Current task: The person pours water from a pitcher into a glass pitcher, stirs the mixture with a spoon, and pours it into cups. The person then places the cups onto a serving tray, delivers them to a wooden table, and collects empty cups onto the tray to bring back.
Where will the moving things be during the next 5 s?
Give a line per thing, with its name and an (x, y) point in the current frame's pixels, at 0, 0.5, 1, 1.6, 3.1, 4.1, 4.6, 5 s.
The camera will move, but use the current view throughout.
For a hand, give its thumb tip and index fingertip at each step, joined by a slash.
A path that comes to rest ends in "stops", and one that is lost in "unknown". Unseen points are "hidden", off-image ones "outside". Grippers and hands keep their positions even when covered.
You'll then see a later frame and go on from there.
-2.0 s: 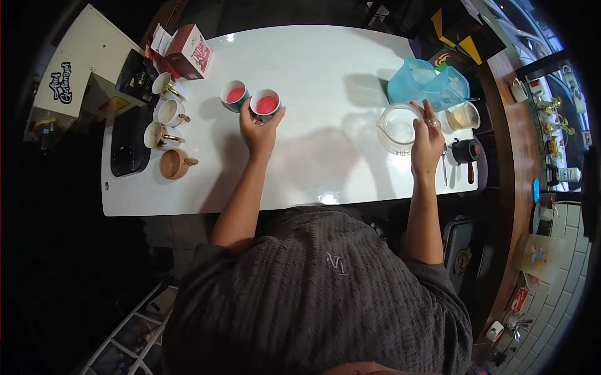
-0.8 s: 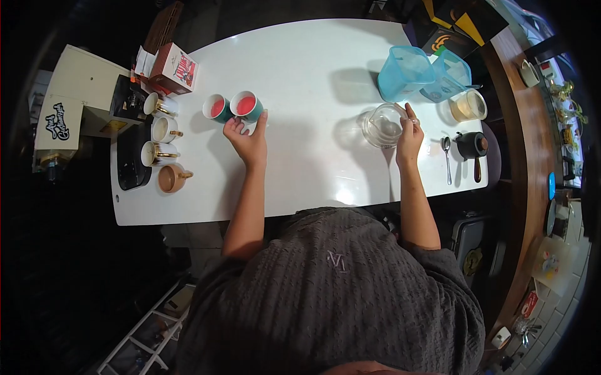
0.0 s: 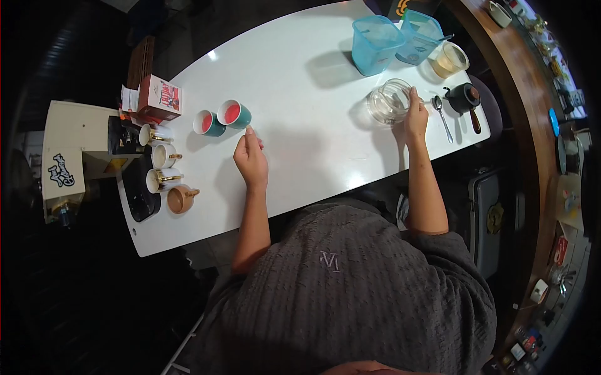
left hand: (248, 129)/(260, 145) (245, 140)/(252, 159) (261, 153)/(275, 159) (360, 190)/(365, 182) (231, 243)/(229, 230) (212, 316)/(209, 313) outside outside
right hand: (414, 91)/(406, 92) (399, 126)/(410, 122) (399, 205)/(408, 201) (439, 252)/(443, 247) (348, 227)/(353, 215) (192, 240)/(190, 235) (240, 336)/(238, 333) (295, 359)/(292, 350)

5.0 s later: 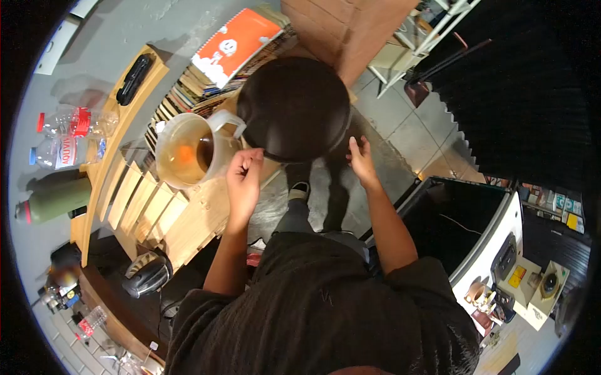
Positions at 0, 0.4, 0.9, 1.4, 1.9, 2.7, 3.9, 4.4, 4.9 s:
teal paper cup: (439, 341) (439, 341) (439, 341) (439, 341) (439, 341) (444, 346) (465, 351) stops
teal paper cup: (452, 331) (452, 331) (452, 331) (452, 331) (452, 331) (452, 331) (452, 331) (451, 335) (429, 359)
round dark serving tray: (294, 110) (313, 112) (448, 241) (437, 313) (431, 319) (431, 313) (432, 313) (431, 312) (433, 324)
left hand: (260, 156)/(262, 154) (267, 149)/(268, 146) (430, 203)/(425, 181) (449, 288)/(452, 271) (448, 297)/(453, 284) (446, 293)/(451, 279) (444, 293)/(445, 282) (444, 293)/(442, 287) (445, 304)/(442, 300)
right hand: (352, 139)/(355, 140) (367, 131)/(362, 140) (457, 285)/(457, 281) (420, 344)/(424, 343) (412, 349)/(415, 347) (445, 340)/(442, 350) (451, 337)/(449, 342) (455, 333)/(453, 338) (435, 356)/(432, 363)

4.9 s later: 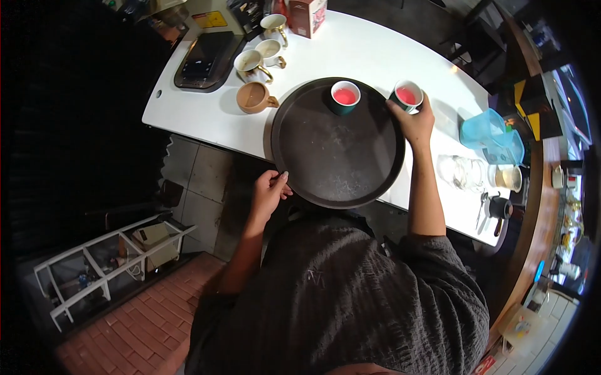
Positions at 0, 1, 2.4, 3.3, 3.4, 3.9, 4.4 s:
teal paper cup: (345, 97) (345, 97) (370, 91) (159, 259) (138, 260) (77, 204) (64, 151)
teal paper cup: (406, 97) (344, 151) (337, 164) (210, 263) (194, 266) (128, 234) (95, 184)
round dark serving tray: (337, 142) (347, 133) (351, 138) (208, 251) (190, 254) (120, 214) (92, 163)
left hand: (286, 173)/(285, 178) (294, 157)/(292, 162) (300, 163)/(285, 158) (174, 275)/(166, 263) (162, 279)/(155, 267) (111, 244)/(109, 240) (82, 188)/(83, 185)
right hand: (391, 103)/(412, 90) (333, 168)/(352, 140) (402, 109)/(402, 104) (256, 202)/(257, 194) (228, 202)/(229, 194) (131, 163)/(133, 156) (102, 126)/(105, 120)

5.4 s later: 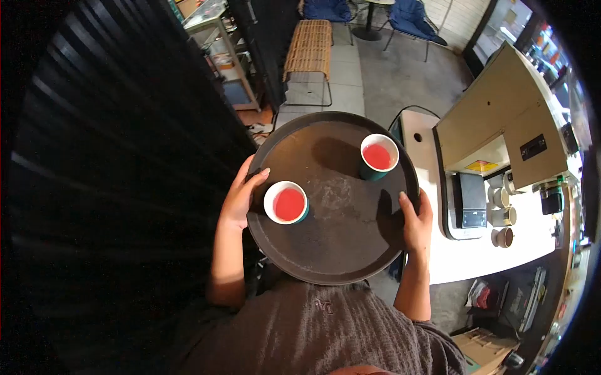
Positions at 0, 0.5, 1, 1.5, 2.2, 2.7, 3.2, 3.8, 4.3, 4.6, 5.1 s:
teal paper cup: (378, 157) (401, 106) (391, 82) (407, 51) (412, 31) (443, 39) (477, 44) (495, 38) (513, 50) (521, 49) (526, 53)
teal paper cup: (286, 202) (313, 99) (316, 70) (344, 35) (373, 20) (405, 22) (446, 24) (469, 29) (489, 40) (492, 41) (485, 37)
round dark serving tray: (332, 198) (346, 110) (346, 83) (373, 50) (382, 25) (417, 31) (459, 34) (479, 38) (500, 49) (504, 51) (496, 46)
left hand: (267, 171)/(263, 155) (312, 66)/(314, 65) (316, 46)/(320, 50) (321, 27)/(332, 30) (362, 8)/(367, 13) (396, 17)/(402, 21) (438, 19)/(443, 23) (466, 22)/(469, 25) (486, 33)/(490, 37) (491, 36)/(494, 39) (484, 32)/(486, 35)
right hand: (404, 196)/(409, 188) (406, 145)/(413, 148) (408, 113)/(408, 117) (423, 73)/(423, 73) (415, 47)/(417, 50) (445, 49)/(447, 51) (479, 46)/(484, 54) (490, 35)/(500, 38) (510, 47)/(516, 51) (518, 47)/(524, 50) (523, 51)/(529, 55)

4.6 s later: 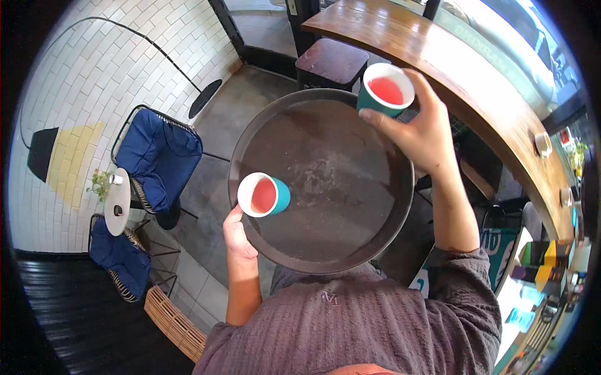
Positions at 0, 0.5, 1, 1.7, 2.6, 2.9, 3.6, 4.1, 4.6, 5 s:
teal paper cup: (385, 93) (352, 2) stops
teal paper cup: (263, 195) (236, 148) (226, 140) (267, 140) (322, 113) (432, 49) (477, 55) (428, 8) stops
round dark serving tray: (321, 181) (275, 118) (266, 101) (311, 101) (337, 131) (357, 135) (376, 134) (390, 144) (412, 160) (413, 159)
left hand: (241, 200)/(258, 189) (217, 138)/(228, 131) (209, 129)/(219, 121) (249, 125)/(261, 118) (271, 128)/(288, 125) (290, 129)/(303, 126) (327, 147)/(332, 141) (338, 164)/(341, 155) (326, 161)/(339, 156) (325, 147)/(343, 145)
right hand: (370, 115)/(399, 73) (341, 6)/outside (341, 1)/outside outside (322, 127)/(323, 90) (421, 65)/(432, 45) (467, 57)/(478, 55) (480, 61)/(499, 59) (481, 170)/(472, 165) (535, 150)/(526, 147)

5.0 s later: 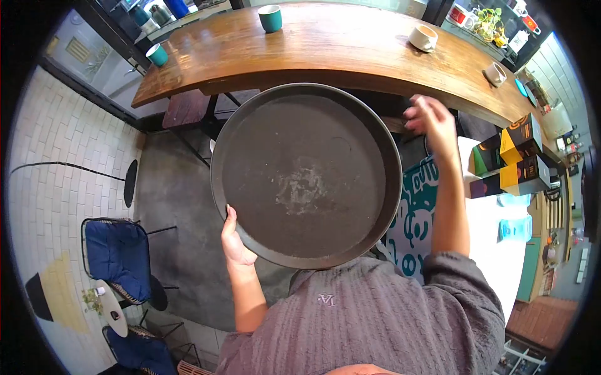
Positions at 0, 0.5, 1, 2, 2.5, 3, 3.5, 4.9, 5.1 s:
round dark serving tray: (306, 175) (322, 168) (304, 181) (184, 243) (178, 230) (181, 228) (178, 228) outside hidden
white ceramic mug: (424, 37) (417, 41) (410, 31) (196, 157) (220, 135) (226, 121) (220, 135) hidden hidden
left hand: (230, 207)/(245, 196) (260, 218)/(267, 201) (268, 241)/(269, 223) (173, 288)/(176, 278) (162, 265)/(169, 262) (161, 255)/(172, 257) (161, 257)/(170, 258) (133, 370)/(145, 364) unknown
right hand: (422, 100)/(413, 100) (419, 43)/(415, 49) (421, 41)/(417, 49) (209, 159)/(211, 164) (224, 140)/(224, 143) (235, 126)/(239, 125) (226, 137)/(228, 140) unknown

